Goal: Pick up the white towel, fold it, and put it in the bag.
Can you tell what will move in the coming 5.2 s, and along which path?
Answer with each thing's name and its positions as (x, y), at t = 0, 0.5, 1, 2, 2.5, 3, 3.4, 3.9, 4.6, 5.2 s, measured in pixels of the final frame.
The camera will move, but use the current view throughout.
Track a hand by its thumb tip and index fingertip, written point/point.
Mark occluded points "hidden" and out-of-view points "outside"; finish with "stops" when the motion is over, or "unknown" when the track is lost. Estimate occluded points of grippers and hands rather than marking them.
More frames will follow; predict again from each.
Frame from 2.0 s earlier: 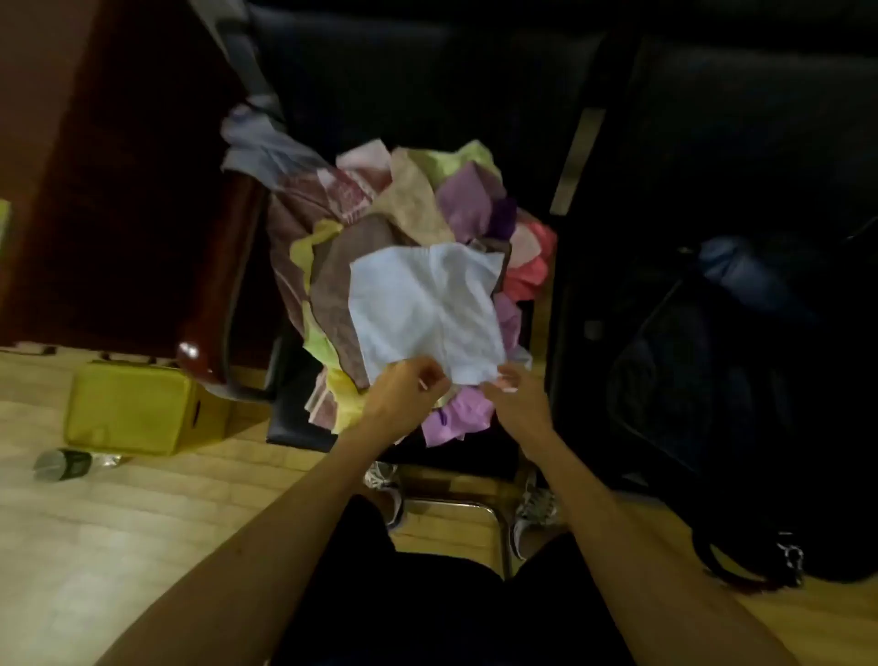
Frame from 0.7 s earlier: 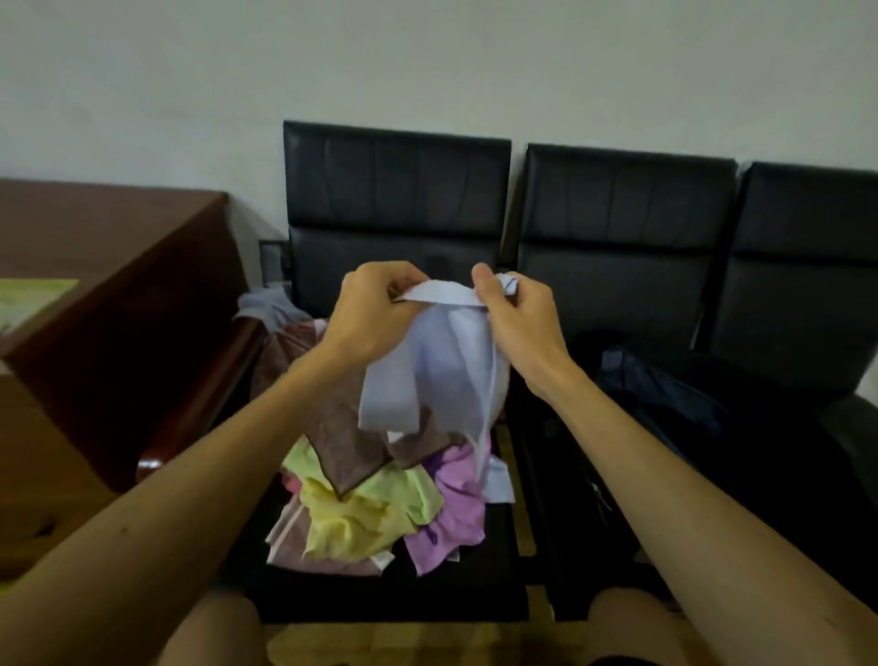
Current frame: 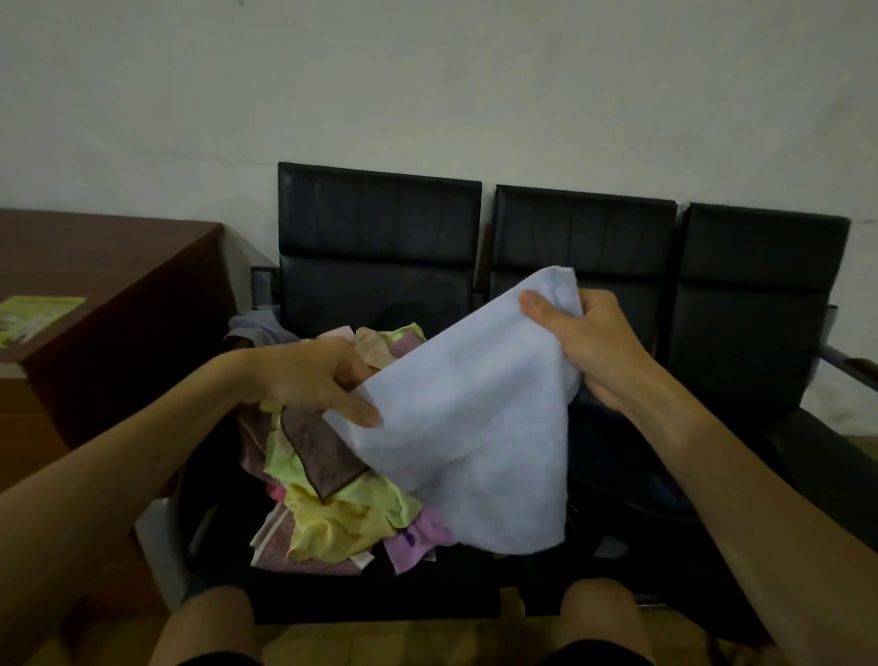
white towel: (473, 419) (449, 439) (433, 491) (415, 496) (412, 481) (398, 487) (408, 484) (428, 484) (402, 511) (431, 544)
left hand: (385, 418)/(388, 419) (345, 351)/(363, 353) (362, 409)/(372, 425) (441, 430)/(442, 431) (400, 414)/(419, 434) (371, 420)/(394, 435) (371, 416)/(395, 429) (398, 415)/(415, 419) (342, 417)/(384, 442) (410, 513)/(413, 521)
right hand: (521, 289)/(519, 308) (548, 362)/(536, 382) (507, 427)/(505, 448) (438, 438)/(415, 474) (446, 439)/(447, 433) (428, 451)/(411, 449) (428, 423)/(436, 420) (468, 407)/(470, 410) (414, 474)/(408, 468) (448, 531)/(444, 512)

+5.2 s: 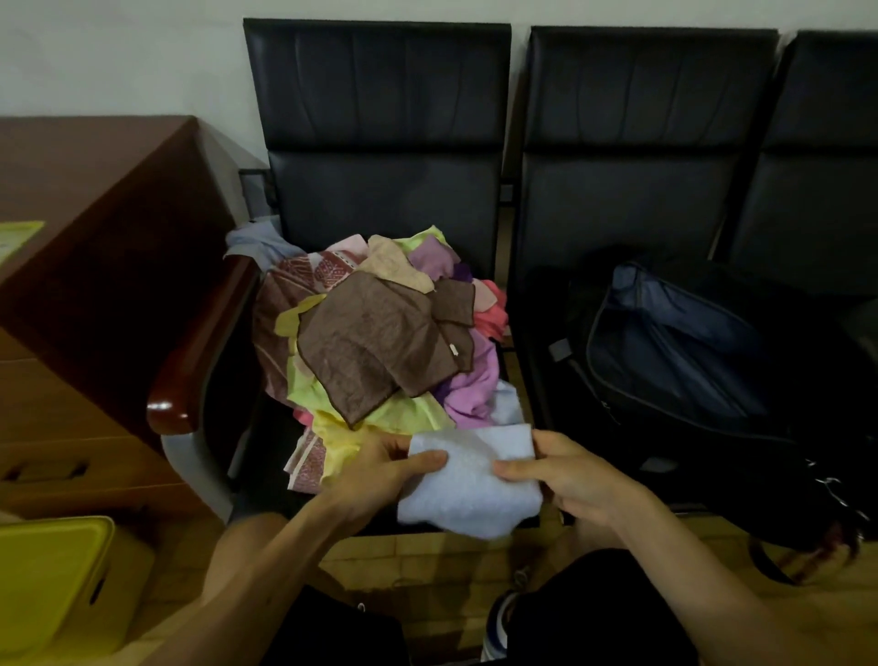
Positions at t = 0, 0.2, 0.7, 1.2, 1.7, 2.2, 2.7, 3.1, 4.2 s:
white towel: (471, 481) (477, 488) (513, 351) (524, 373) (518, 396) (494, 438) (524, 438) (552, 471) (652, 345)
left hand: (444, 450)/(449, 456) (454, 437)/(462, 432) (447, 306)/(454, 314) (449, 304)/(464, 311) (429, 309)/(489, 331) (467, 391)/(479, 395) (488, 441)/(499, 408) (485, 452)/(512, 457) (633, 341)/(638, 339)
right hand: (489, 468)/(482, 444) (504, 470)/(486, 428) (577, 308)/(571, 278) (588, 314)/(589, 326) (548, 378)/(536, 336) (522, 438)/(514, 405) (558, 440)/(546, 405) (600, 466)/(596, 463) (670, 337)/(663, 333)

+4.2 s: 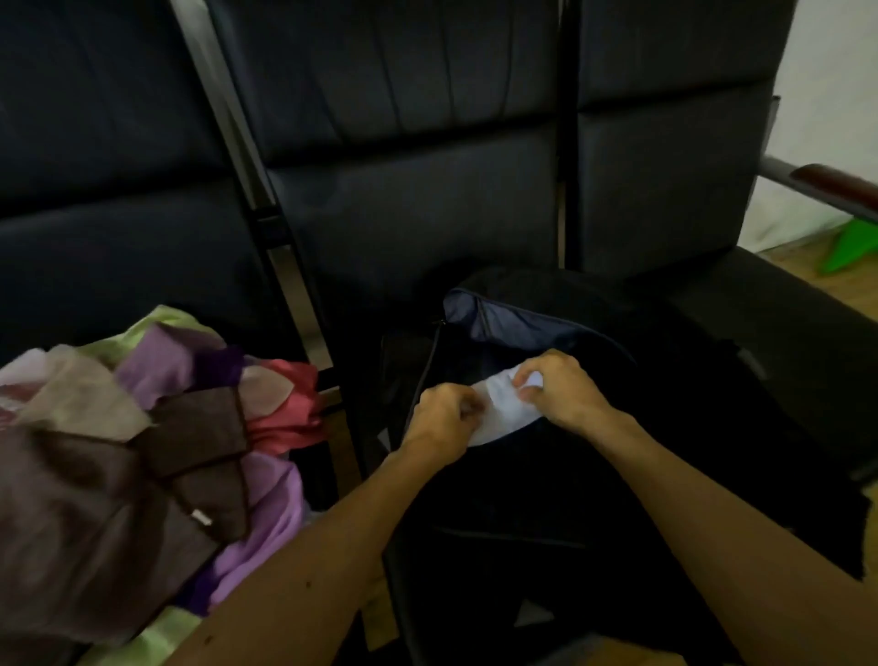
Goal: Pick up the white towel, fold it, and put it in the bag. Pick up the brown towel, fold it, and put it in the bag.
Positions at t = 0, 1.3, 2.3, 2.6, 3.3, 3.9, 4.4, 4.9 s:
white towel: (502, 405) (484, 386) stops
brown towel: (82, 529) (82, 529) (40, 542) outside outside outside outside outside
left hand: (473, 413)/(482, 403) (266, 537)/(268, 536) (137, 610)/(137, 616) outside unknown
right hand: (521, 390)/(512, 383) (333, 562)/(327, 537) (181, 574)/(180, 558) (82, 554)/(89, 540) unknown

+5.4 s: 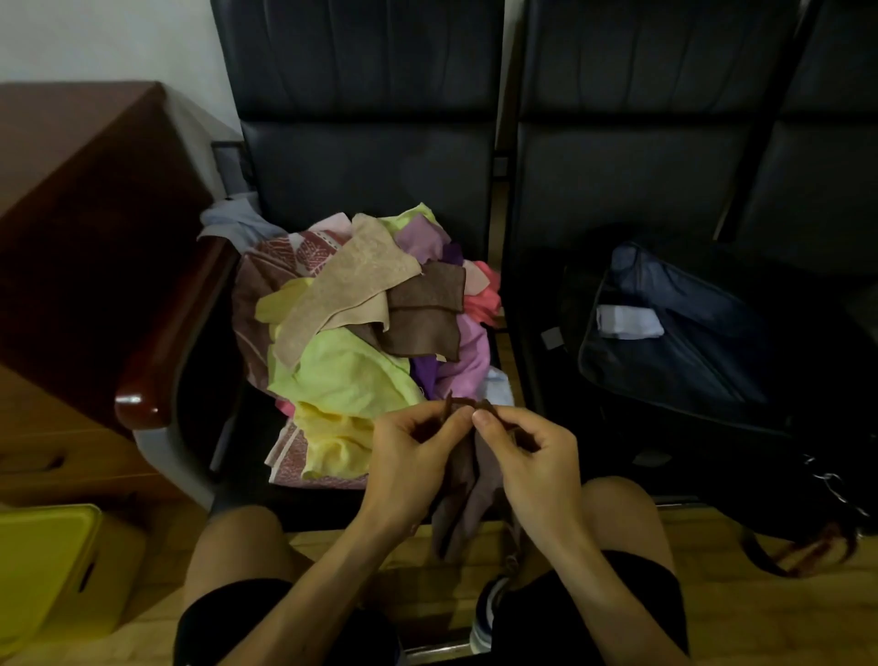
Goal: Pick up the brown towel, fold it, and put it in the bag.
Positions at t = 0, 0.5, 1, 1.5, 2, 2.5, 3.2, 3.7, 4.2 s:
brown towel: (469, 481) (466, 463) (475, 447) (472, 403) (432, 484) (443, 456) (460, 501) (503, 310) (506, 392)
left hand: (469, 407)/(481, 423) (472, 403)/(481, 394) (435, 396)/(454, 400) (387, 369)/(404, 353) (384, 326)/(397, 329) (369, 340)/(422, 368) (429, 455)/(432, 443) (401, 310)/(441, 310) (408, 307)/(448, 310)
right hand: (481, 415)/(475, 409) (516, 389)/(470, 400) (473, 429)/(488, 380) (504, 353)/(495, 340) (461, 449)/(457, 418) (484, 408)/(473, 382) (480, 456)/(477, 429) (568, 300)/(557, 303) (615, 296)/(535, 325)

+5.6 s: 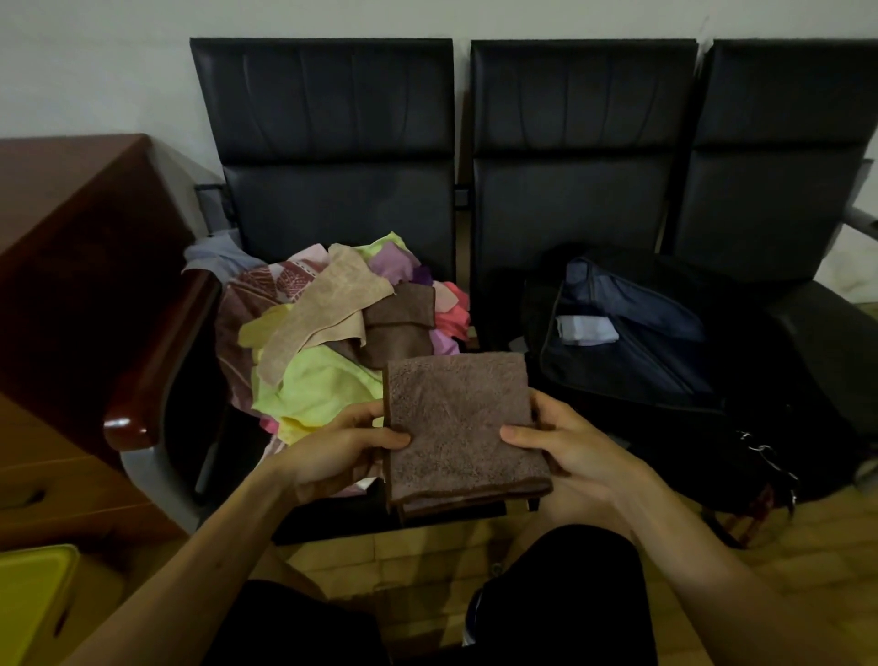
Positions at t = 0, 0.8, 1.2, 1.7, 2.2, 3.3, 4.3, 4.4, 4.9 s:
brown towel: (461, 430) (480, 440) (560, 397) (608, 324) (589, 323) stops
brown towel: (399, 324) (399, 324) (399, 324) (399, 324) (399, 324) (399, 324) (414, 230) (412, 232) (421, 280)
left hand: (407, 441)/(426, 415) (442, 425)/(434, 426) (523, 399)/(526, 380) (592, 341)/(587, 317) (572, 339)/(569, 320) (401, 376)/(405, 368) (390, 140)/(398, 138) (399, 132)/(405, 131) (407, 265)/(413, 231)
right hand: (495, 430)/(488, 395) (518, 415)/(516, 427) (573, 411)/(587, 383) (615, 341)/(620, 321) (600, 333)/(600, 319) (437, 369)/(434, 360) (424, 210)/(456, 158) (431, 193)/(441, 160) (429, 155)/(428, 187)

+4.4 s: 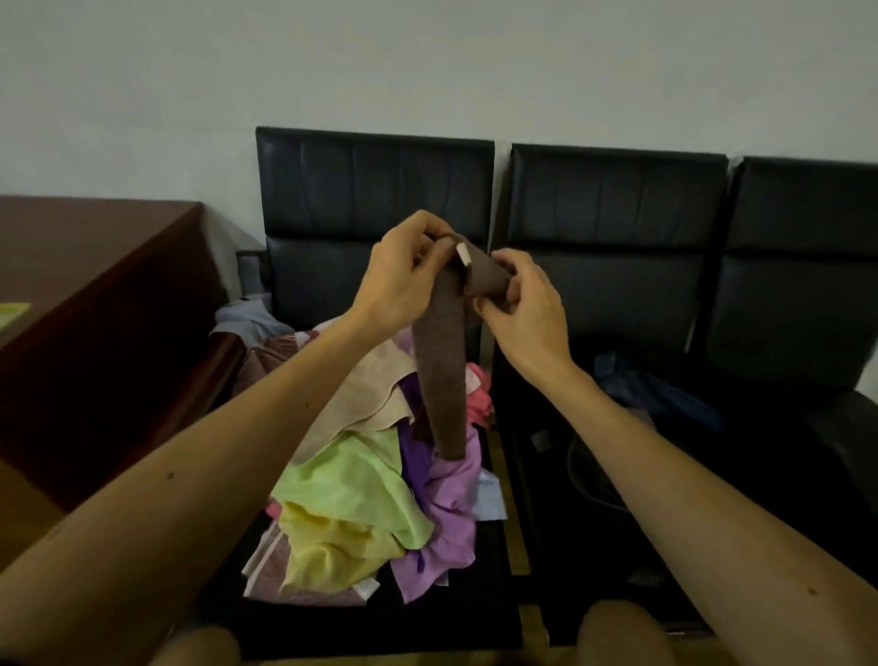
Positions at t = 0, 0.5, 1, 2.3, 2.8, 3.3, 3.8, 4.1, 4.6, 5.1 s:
brown towel: (447, 330) (457, 388) (490, 441) (445, 548) (453, 572) (444, 543) (434, 546) (464, 520) (357, 548) (375, 523)
left hand: (447, 241)/(453, 241) (446, 382)/(454, 343) (393, 408)/(393, 405) (385, 474)/(389, 474) (453, 509)/(470, 495) (472, 514)/(469, 500) (408, 468)/(438, 473) (370, 448)/(398, 451) (330, 408)/(352, 423) (333, 408)/(361, 423)
right hand: (472, 298)/(485, 266) (480, 275)/(475, 303) (523, 317)/(527, 329) (516, 494)/(505, 503) (468, 500)/(462, 505) (488, 491)/(437, 506) (485, 492)/(485, 461) (491, 451)/(485, 461) (440, 608)/(447, 602) (406, 523)/(401, 505)

